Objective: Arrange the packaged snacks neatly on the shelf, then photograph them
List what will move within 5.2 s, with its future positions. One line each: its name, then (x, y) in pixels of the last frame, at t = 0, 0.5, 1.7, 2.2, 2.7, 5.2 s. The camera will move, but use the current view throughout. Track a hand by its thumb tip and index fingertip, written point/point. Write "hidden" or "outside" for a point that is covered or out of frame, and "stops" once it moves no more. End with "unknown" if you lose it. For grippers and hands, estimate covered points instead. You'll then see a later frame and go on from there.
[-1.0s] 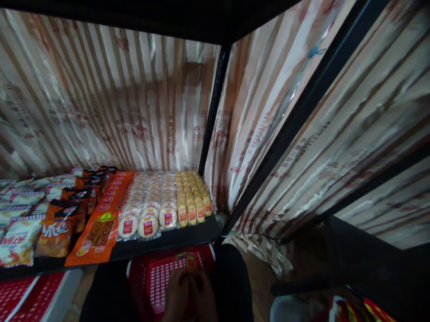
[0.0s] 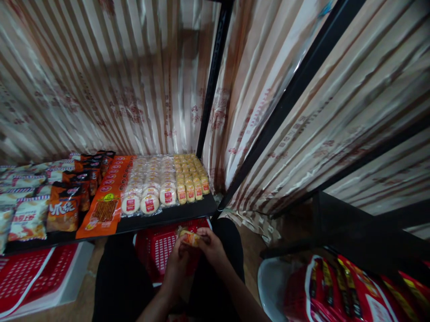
small yellow snack packet with red label: (190, 239) (191, 240) (191, 225) (195, 214) (201, 205) (205, 191)
left hand: (186, 249)/(186, 236) (183, 248)/(187, 252) (195, 232)/(193, 231) (196, 224)/(197, 219) (199, 211)/(200, 207) (206, 201)/(208, 196)
right hand: (196, 239)/(197, 234) (194, 243)/(189, 231) (199, 225)/(198, 213) (202, 225)/(199, 215) (205, 217)/(205, 206) (204, 206)/(202, 196)

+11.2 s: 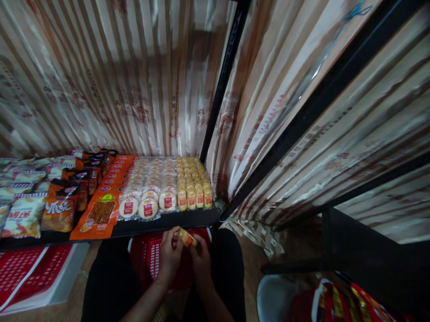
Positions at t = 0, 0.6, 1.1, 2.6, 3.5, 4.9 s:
small yellow snack packet with red label: (187, 238) (192, 231) (193, 227) (191, 217) (190, 213) (202, 204)
left hand: (178, 237)/(179, 229) (185, 228)/(182, 217) (189, 227)/(186, 215) (187, 218)/(186, 207) (187, 215)/(186, 204) (198, 210)/(198, 202)
right hand: (192, 245)/(194, 237) (193, 239)/(194, 234) (194, 235)/(195, 230) (194, 228)/(194, 219) (194, 226)/(194, 215) (203, 218)/(206, 208)

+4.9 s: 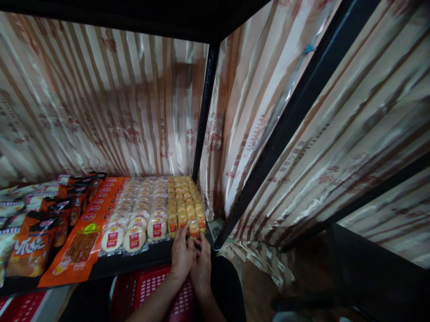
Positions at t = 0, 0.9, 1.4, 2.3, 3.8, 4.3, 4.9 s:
small yellow snack packet with red label: (193, 229) (193, 227) (192, 225) (192, 224) (192, 222) stops
left hand: (189, 238)/(189, 227) (187, 243)/(191, 231) (186, 242)/(190, 231) (180, 218)/(181, 207) (180, 200)/(182, 193) unknown
right hand: (195, 247)/(198, 233) (193, 246)/(193, 232) (194, 244)/(192, 229) (196, 242)/(193, 226) (193, 235)/(193, 222) stops

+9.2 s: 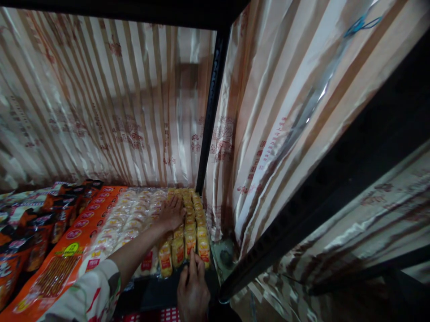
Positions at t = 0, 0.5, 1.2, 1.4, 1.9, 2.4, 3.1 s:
left hand: (185, 209)/(182, 200) (187, 209)/(184, 202) (192, 249)/(196, 227) (181, 261)/(190, 240) (164, 291)/(177, 267) (165, 282)/(172, 259) (170, 264)/(172, 243)
right hand: (189, 267)/(192, 249) (189, 267)/(190, 250) (189, 271)/(189, 254) (189, 272)/(188, 255) (194, 269)/(196, 249) (199, 250)/(206, 233) (198, 221)/(204, 215)

